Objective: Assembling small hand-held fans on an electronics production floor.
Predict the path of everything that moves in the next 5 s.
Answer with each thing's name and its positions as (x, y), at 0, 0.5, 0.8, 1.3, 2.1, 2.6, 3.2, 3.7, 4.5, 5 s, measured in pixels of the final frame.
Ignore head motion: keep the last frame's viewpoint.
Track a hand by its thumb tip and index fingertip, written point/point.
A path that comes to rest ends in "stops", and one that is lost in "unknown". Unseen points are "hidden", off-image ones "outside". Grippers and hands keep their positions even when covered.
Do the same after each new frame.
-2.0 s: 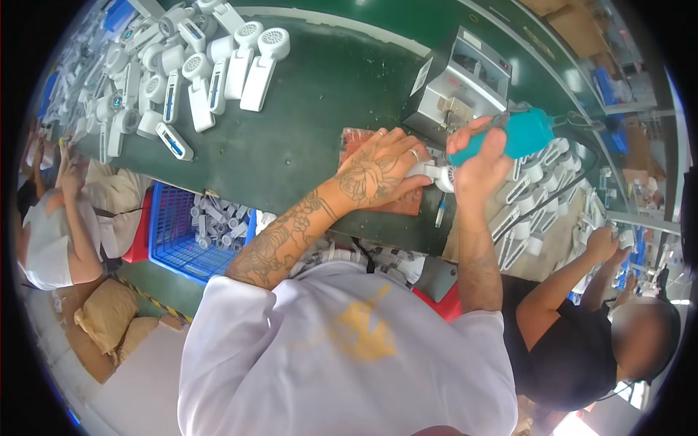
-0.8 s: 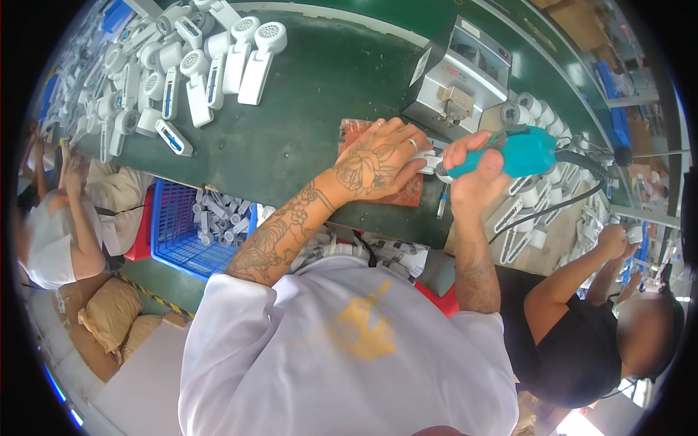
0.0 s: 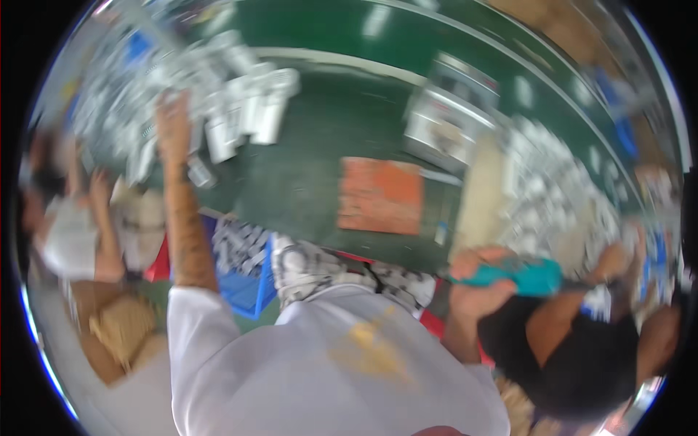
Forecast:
teal electric screwdriver: (515, 277) (506, 312) (510, 314) (521, 261) (502, 143) (496, 120) (489, 153) (506, 141) (497, 174) (483, 175)
white hand-held fan: hidden (514, 154) (512, 152) (458, 195) (423, 192) (421, 191) (418, 192) (421, 191) (422, 191) (415, 187)
left hand: (180, 114)/(179, 93) (529, 191)/(514, 171) (515, 176)/(500, 149) (446, 205)/(447, 190) (417, 199)/(420, 172) (416, 202)/(419, 174) (417, 203)/(418, 174) (415, 199)/(417, 174) (412, 192)/(420, 173) (409, 196)/(414, 174)
right hand: (514, 290)/(487, 251) (496, 329)/(481, 282) (498, 329)/(488, 283) (519, 264)/(499, 235) (483, 125)/(470, 119) (487, 111)/(472, 114) (475, 149)/(457, 144) (495, 130)/(473, 120) (488, 172)/(465, 156) (468, 171)/(455, 166)

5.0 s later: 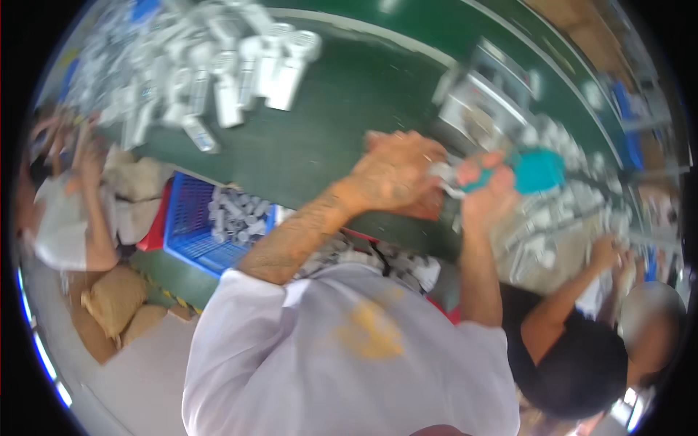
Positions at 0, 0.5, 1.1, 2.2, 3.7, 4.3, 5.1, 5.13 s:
teal electric screwdriver: (517, 174) (543, 259) (529, 309) (547, 208) (559, 147) (549, 145) (537, 157) (536, 156)
white hand-held fan: (443, 174) (215, 62) hidden hidden hidden hidden hidden hidden
white hand-held fan: hidden hidden (539, 164) (459, 189) (453, 185) (451, 180) stops
left hand: (436, 183)/(443, 161) (221, 80)/(211, 73) (514, 204)/(514, 179) (441, 196)/(447, 182) (442, 189)/(446, 172) (443, 188)/(450, 163) stops
right hand: (505, 168)/(489, 160) (555, 275)/(528, 229) (523, 322)/(502, 277) (552, 219)/(519, 169) (562, 141)/(535, 114) (539, 130)/(521, 116) (531, 150)/(505, 131) (530, 150)/(504, 132)

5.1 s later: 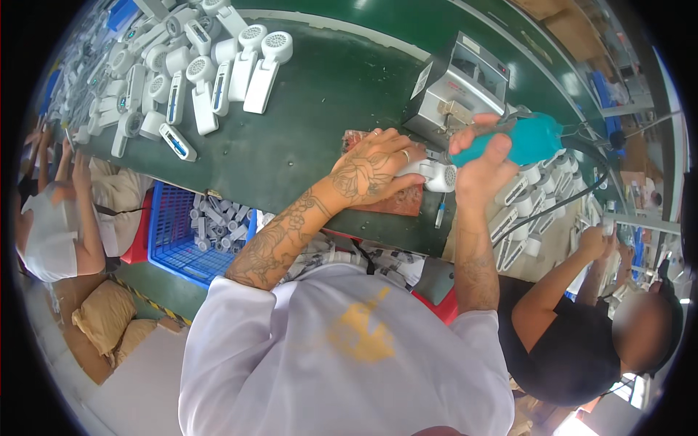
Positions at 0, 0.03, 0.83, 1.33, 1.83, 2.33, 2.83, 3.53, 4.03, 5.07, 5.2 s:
teal electric screwdriver: (513, 143) (512, 142) (528, 116) (522, 140) (497, 159) (524, 216) (518, 271) (526, 316) (521, 269) (520, 138) (510, 141)
white hand-held fan: (423, 172) (423, 172) (426, 171) (427, 174) (418, 168) (432, 186) (284, 67) (311, 57) stops
white hand-held fan: (535, 225) (535, 225) (535, 225) (535, 225) (535, 225) (535, 225) (535, 225) (513, 209) (490, 203) (425, 171) (422, 172)
left hand: (418, 182)/(418, 156) (418, 183)/(418, 156) (413, 171)/(422, 151) (413, 174)/(424, 155) (407, 169)/(418, 148) (412, 205)/(407, 179) (290, 82)/(262, 80) (487, 220)/(490, 194) (461, 202)/(462, 186) (418, 181)/(423, 154) (419, 182)/(424, 154)
right hand: (506, 136)/(477, 119) (504, 136)/(476, 119) (520, 105)/(496, 97) (514, 124)/(489, 120) (493, 158)/(463, 145) (537, 226)/(504, 185) (516, 284)/(493, 241) (519, 332)/(508, 286) (512, 271)/(502, 245) (512, 123)/(485, 113) (503, 134)/(477, 119)

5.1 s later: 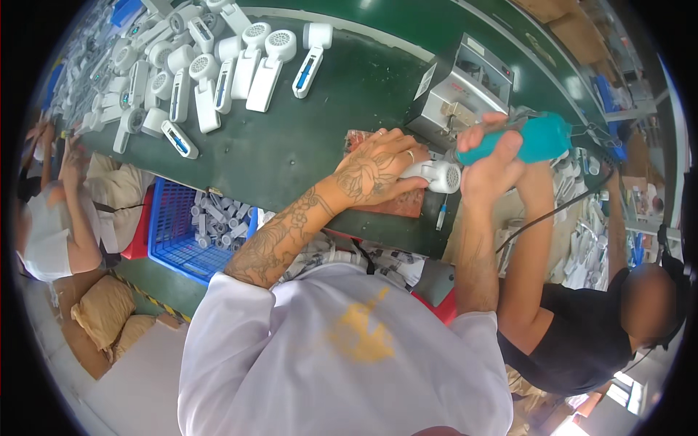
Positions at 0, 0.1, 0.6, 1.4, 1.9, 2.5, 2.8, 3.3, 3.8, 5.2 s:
teal electric screwdriver: (520, 141) (511, 143) (500, 143) (513, 114) (509, 167) (523, 208) (533, 275) (523, 288) (525, 279) (512, 142)
white hand-held fan: (425, 173) (422, 174) (420, 174) (425, 173) (426, 174) (430, 189) (319, 81) (306, 83) stops
white hand-held fan: hidden hidden hidden hidden hidden (496, 146) (496, 146) (489, 124) (479, 173) (425, 174)
left hand: (419, 184)/(424, 156) (420, 184)/(424, 157) (419, 184)/(424, 156) (415, 176)/(422, 156) (418, 180)/(425, 156) (412, 196)/(418, 176) (322, 96)/(316, 81) (501, 149)/(495, 145) (466, 184)/(472, 165) (416, 184)/(419, 158)
right hand: (512, 126)/(486, 115) (503, 137)/(478, 121) (486, 138)/(467, 133) (505, 104)/(484, 103) (499, 164)/(474, 146) (529, 217)/(493, 183) (541, 293)/(513, 246) (525, 302)/(500, 259) (527, 292)/(503, 250) (498, 134)/(478, 122)

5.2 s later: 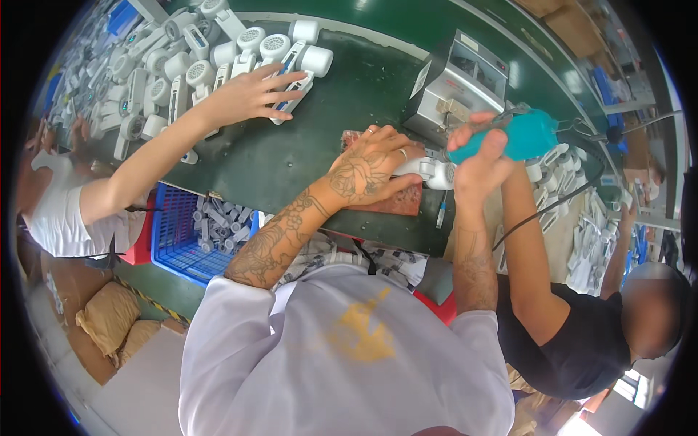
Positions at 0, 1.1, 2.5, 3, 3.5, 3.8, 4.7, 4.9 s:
teal electric screwdriver: (509, 137) (514, 108) (530, 271) (519, 288) (525, 269) (541, 220) (524, 112) (515, 110)
white hand-held fan: (423, 171) (426, 169) (281, 64) (270, 57) stops
white hand-held fan: hidden hidden (507, 135) (495, 112) (470, 184) (436, 178) (423, 169) (426, 170)
left hand: (415, 181)/(418, 156) (414, 174)/(420, 149) (326, 100)/(325, 80) (496, 133)/(494, 133) (441, 190)/(446, 173) (419, 188)/(422, 176) (418, 180)/(420, 154) (420, 180)/(418, 156)
right hand: (495, 129)/(475, 118) (506, 97)/(484, 95) (538, 291)/(511, 246) (518, 301)/(497, 259) (525, 281)/(501, 241) (547, 231)/(512, 180) (515, 99)/(494, 94) (506, 94)/(488, 94)

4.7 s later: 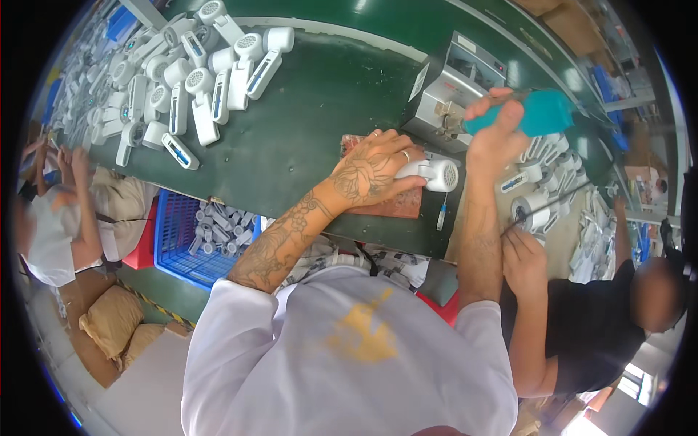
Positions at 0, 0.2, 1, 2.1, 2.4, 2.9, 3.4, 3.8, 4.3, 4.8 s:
teal electric screwdriver: (523, 114) (515, 112) (501, 144) (512, 124) (509, 163) (503, 166) (528, 270) (525, 314) (524, 314) (505, 229)
white hand-held fan: (423, 172) (426, 174) (422, 175) (424, 173) (425, 171) (427, 171) (362, 112) (305, 79) stops
white hand-held fan: (524, 240) (524, 240) (524, 240) (524, 240) (524, 240) (524, 240) (524, 240) (524, 240) (511, 235) (468, 197)
left hand: (419, 183)/(421, 157) (421, 183)/(419, 159) (419, 184)/(420, 156) (417, 175)/(417, 160) (416, 176)/(416, 159) (417, 174)/(424, 154) (351, 132)/(353, 116) (482, 206)/(476, 176) (507, 239)/(504, 202) (445, 199)/(450, 181)
right hand: (515, 101)/(493, 96) (506, 97)/(488, 96) (491, 133)/(469, 127) (512, 117)/(484, 110) (502, 160)/(474, 140) (492, 162)/(468, 153) (522, 283)/(498, 238) (514, 324)/(501, 281) (514, 326)/(505, 288) (488, 226)/(488, 210)

